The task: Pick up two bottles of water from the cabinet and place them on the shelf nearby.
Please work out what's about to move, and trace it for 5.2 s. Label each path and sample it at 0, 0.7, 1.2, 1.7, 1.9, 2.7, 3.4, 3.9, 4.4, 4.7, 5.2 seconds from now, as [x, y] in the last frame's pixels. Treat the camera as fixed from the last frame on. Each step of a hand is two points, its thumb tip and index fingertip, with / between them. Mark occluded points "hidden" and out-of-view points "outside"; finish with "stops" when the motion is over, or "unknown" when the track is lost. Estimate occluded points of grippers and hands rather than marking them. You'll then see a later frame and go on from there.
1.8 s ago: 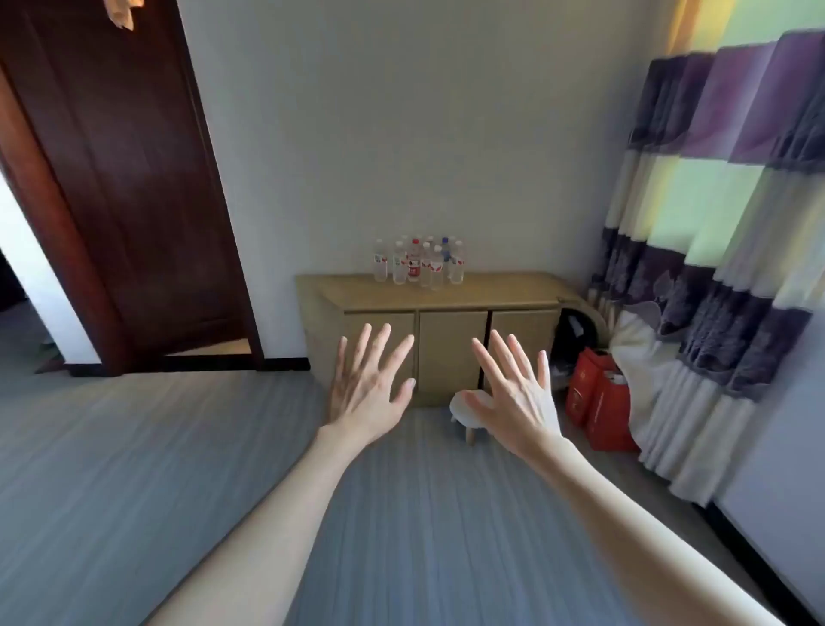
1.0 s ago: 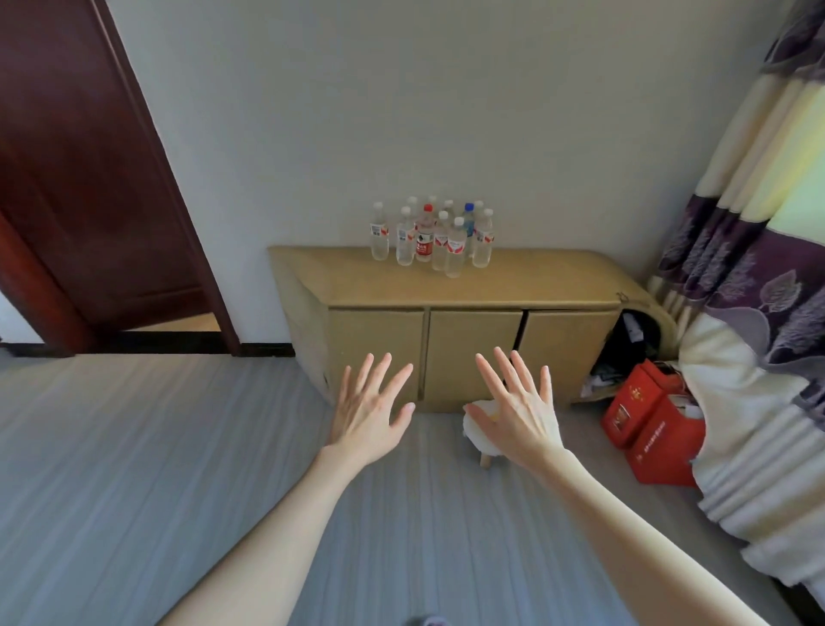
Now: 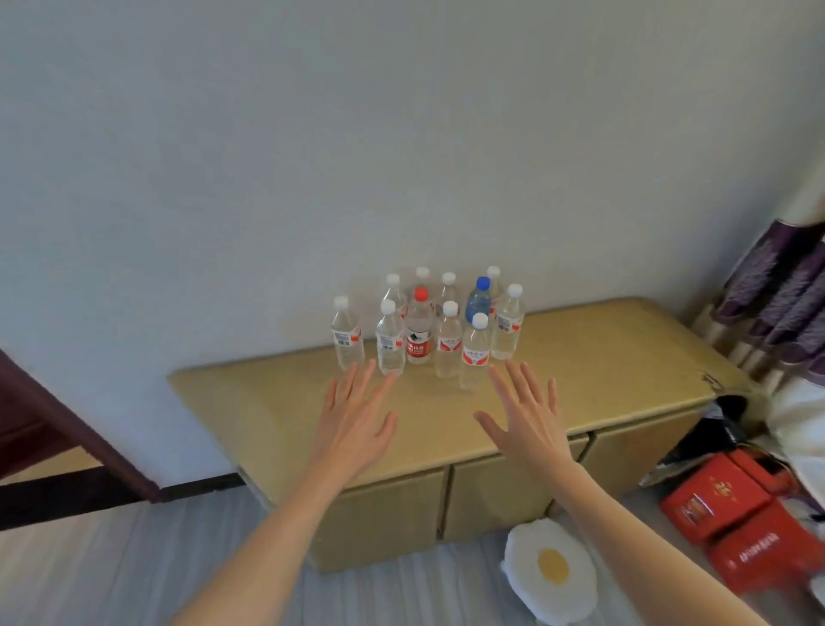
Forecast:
clear water bottle with white cap and red-white label: [449, 342] [449, 342] [450, 344] [503, 387] [561, 433] outside hidden hidden hidden hidden hidden
clear water bottle with white cap and red-white label: [474, 355] [474, 355] [478, 358] [554, 420] [631, 496] hidden hidden hidden hidden hidden hidden
left hand: [395, 407]/[392, 361] [443, 316]/[453, 285] [456, 322]/[459, 310] [519, 365]/[527, 351] [584, 415]/[599, 402] unknown
right hand: [476, 409]/[490, 358] [480, 324]/[480, 300] [483, 332]/[485, 323] [564, 388]/[576, 378] [652, 468]/[670, 460] unknown

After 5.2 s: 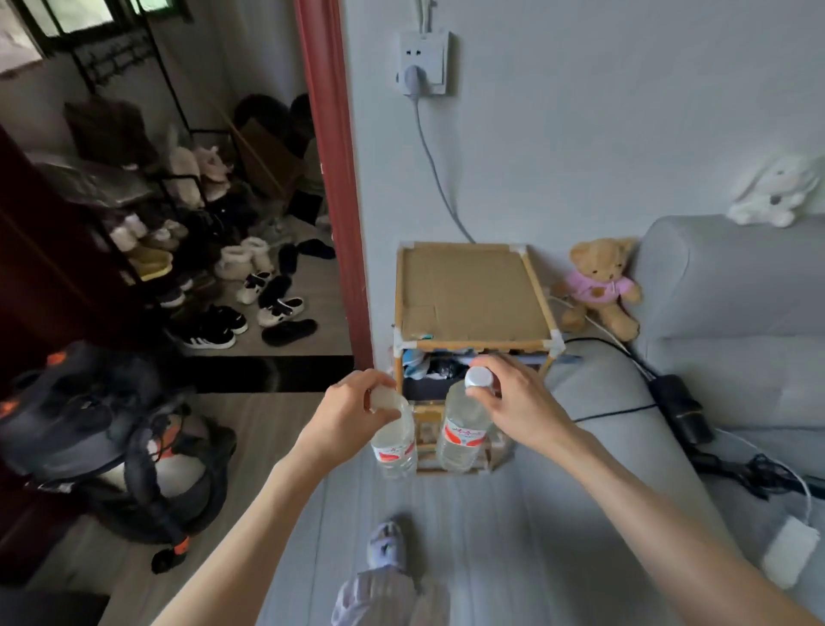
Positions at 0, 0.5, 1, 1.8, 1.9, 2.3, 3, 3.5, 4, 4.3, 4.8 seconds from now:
clear water bottle with white cap and red-white label: [392, 435] [434, 248] [437, 196] [445, 202] [448, 200] [448, 202] [446, 201] [439, 225] [446, 219] stops
clear water bottle with white cap and red-white label: [465, 422] [469, 224] [473, 196] [473, 193] [474, 193] [476, 195] [474, 201] [471, 215] stops
left hand: [396, 411]/[396, 384] [439, 216]/[439, 205] [439, 182]/[439, 170] [446, 184]/[443, 174] [453, 183]/[444, 175] [452, 187]/[445, 176] [448, 200]/[427, 175] [440, 249]/[429, 233] [450, 243]/[436, 234] stops
right hand: [470, 384]/[472, 363] [475, 206]/[476, 195] [472, 177]/[472, 173] [464, 183]/[474, 177] [464, 183]/[472, 175] [466, 185]/[481, 178] [471, 212]/[481, 193] [457, 244]/[468, 232] [463, 247]/[472, 235] [463, 248]/[473, 240] [461, 246]/[477, 241]

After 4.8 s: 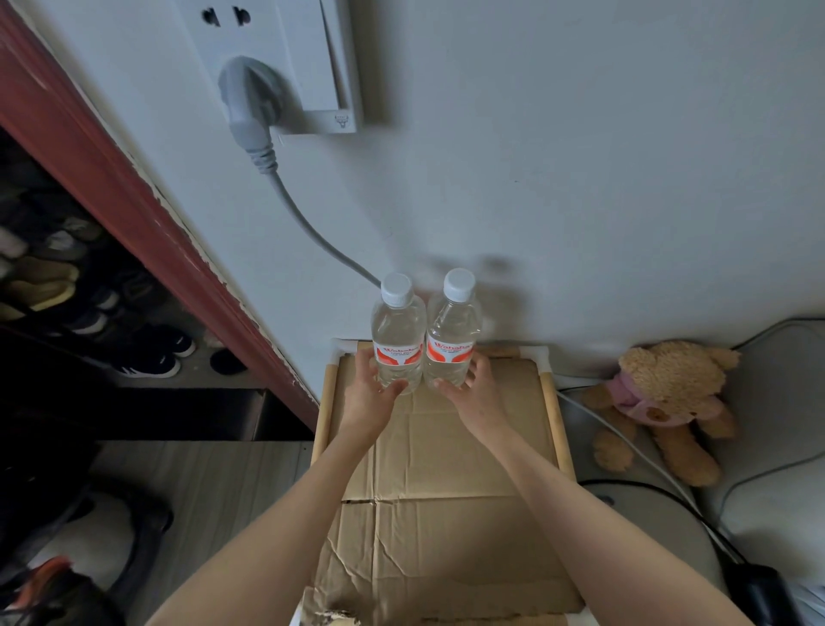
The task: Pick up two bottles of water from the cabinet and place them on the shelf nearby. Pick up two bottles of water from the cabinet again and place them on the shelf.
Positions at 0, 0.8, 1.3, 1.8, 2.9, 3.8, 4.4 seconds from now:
left hand: [405, 380]/[384, 350] [391, 452]/[363, 400] outside unknown
right hand: [431, 378]/[462, 351] [417, 460]/[447, 411] outside/[227, 616] unknown

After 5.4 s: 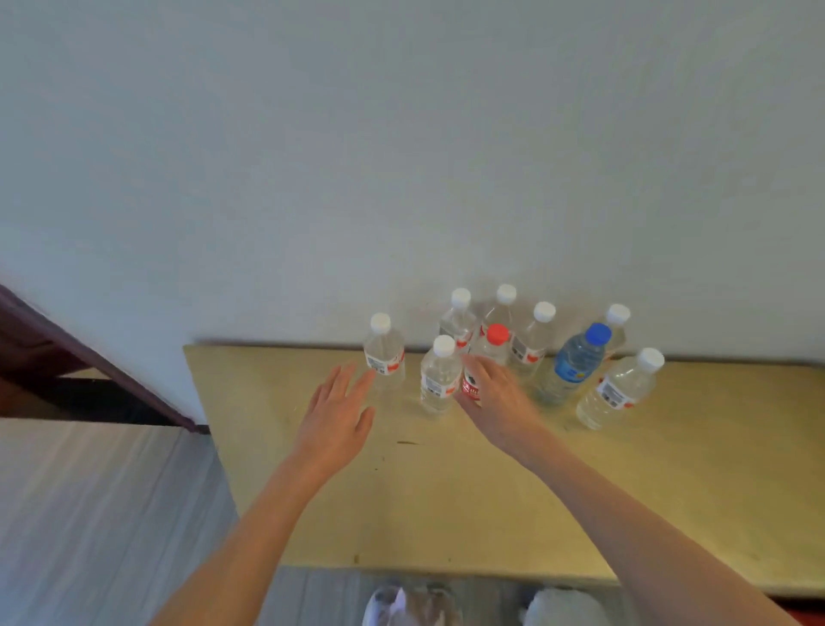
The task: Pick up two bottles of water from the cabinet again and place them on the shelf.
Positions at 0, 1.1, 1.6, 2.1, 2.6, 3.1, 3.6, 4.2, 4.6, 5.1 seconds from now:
clear water bottle with white cap and red-white label: [384, 358] [458, 463] outside hidden hidden hidden hidden hidden hidden hidden
clear water bottle with white cap and red-white label: [440, 377] [533, 541] outside hidden hidden hidden hidden hidden hidden hidden
left hand: [368, 403]/[368, 363] [484, 464]/[493, 444] outside unknown
right hand: [457, 389]/[463, 350] [561, 528]/[577, 508] outside unknown

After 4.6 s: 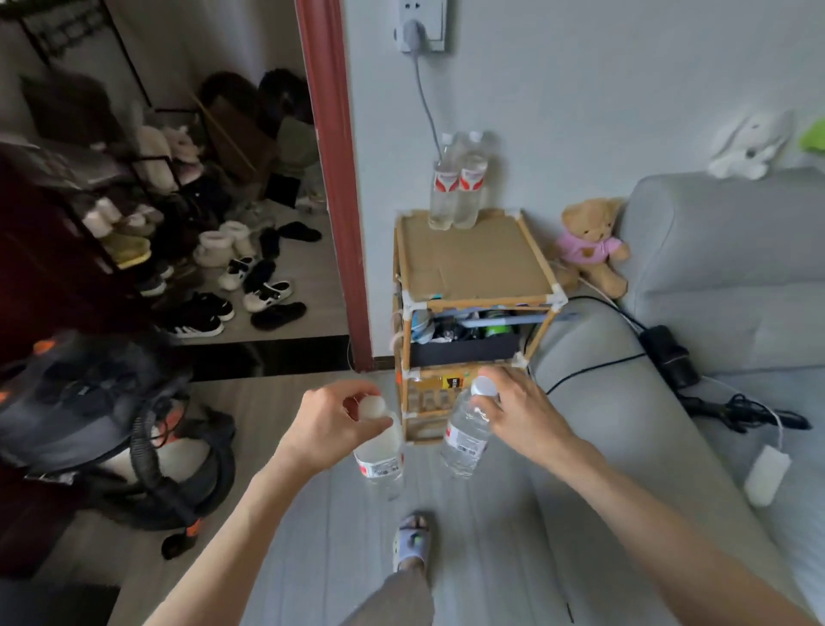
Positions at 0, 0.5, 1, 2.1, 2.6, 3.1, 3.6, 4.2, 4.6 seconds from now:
clear water bottle with white cap and red-white label: [379, 449] [467, 211] [475, 176] [473, 175] [471, 174] [471, 171] [468, 177] [448, 205] [446, 197]
clear water bottle with white cap and red-white label: [468, 431] [515, 206] [519, 166] [508, 163] [507, 162] [508, 165] [505, 164] [500, 171] [497, 179]
left hand: [387, 421]/[382, 401] [472, 190]/[467, 177] [478, 159]/[470, 149] [472, 155]/[472, 143] [466, 156]/[477, 144] [465, 155]/[476, 137] [468, 161]/[461, 140] [457, 220]/[443, 211] [451, 211]/[445, 202]
right hand: [476, 391]/[479, 372] [528, 173]/[528, 166] [519, 144]/[515, 138] [506, 143]/[509, 138] [503, 148]/[510, 141] [507, 160]/[510, 141] [496, 144]/[511, 141] [492, 180]/[507, 156] [488, 199]/[500, 193]

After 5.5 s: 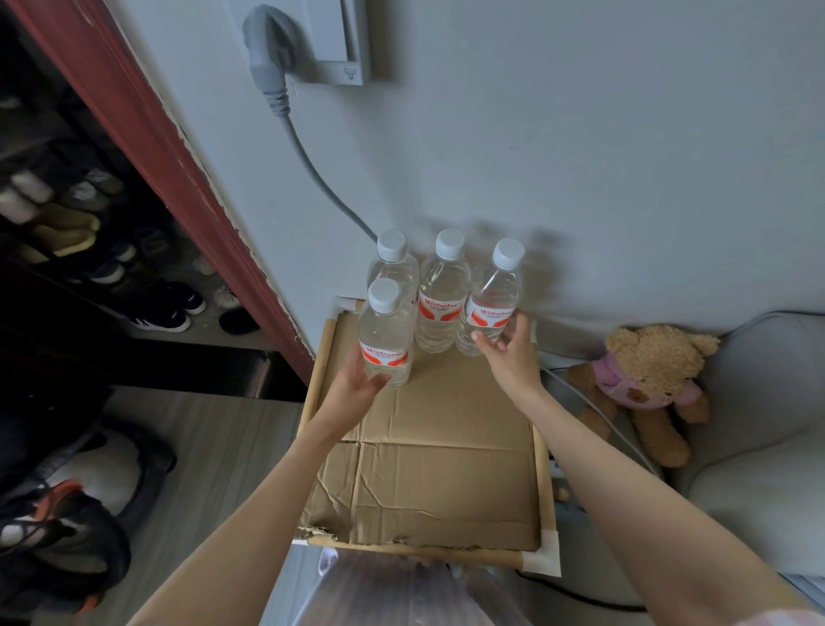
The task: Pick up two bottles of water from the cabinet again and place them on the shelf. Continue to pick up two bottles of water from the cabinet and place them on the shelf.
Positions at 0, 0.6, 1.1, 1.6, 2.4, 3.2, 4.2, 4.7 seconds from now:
left hand: [388, 374]/[386, 329] [389, 370]/[379, 342] [389, 370]/[379, 342] [381, 410]/[349, 369] outside unknown
right hand: [472, 335]/[500, 312] [503, 336]/[455, 348] [493, 326]/[455, 344] [439, 403]/[450, 368] outside unknown

